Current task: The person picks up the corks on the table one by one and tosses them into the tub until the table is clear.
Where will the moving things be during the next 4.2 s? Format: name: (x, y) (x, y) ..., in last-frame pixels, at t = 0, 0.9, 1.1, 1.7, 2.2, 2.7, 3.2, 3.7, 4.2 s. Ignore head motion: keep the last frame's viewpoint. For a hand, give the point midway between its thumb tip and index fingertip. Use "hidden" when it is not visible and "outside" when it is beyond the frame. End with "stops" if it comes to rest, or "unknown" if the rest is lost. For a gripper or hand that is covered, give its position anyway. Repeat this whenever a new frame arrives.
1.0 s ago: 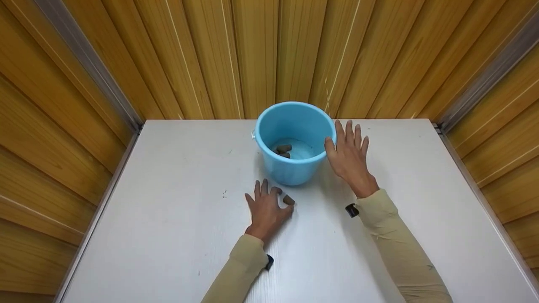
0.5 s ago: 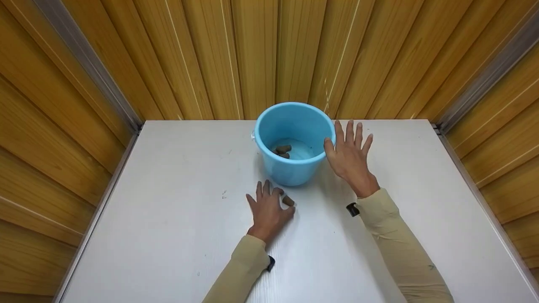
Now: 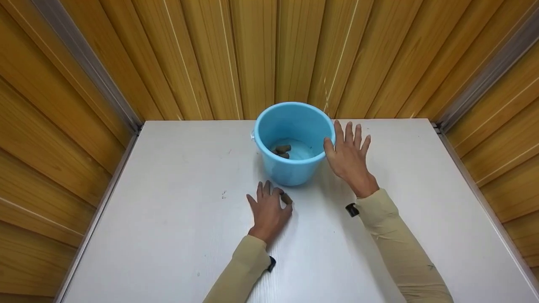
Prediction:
brown cork: (286, 199) (280, 196) (275, 192) (267, 183) (265, 173) (263, 161) (267, 151) (270, 147) (272, 145)
left hand: (291, 203) (283, 199) (278, 196) (273, 190) (268, 177) (268, 166) (271, 156) (274, 152) (276, 150)

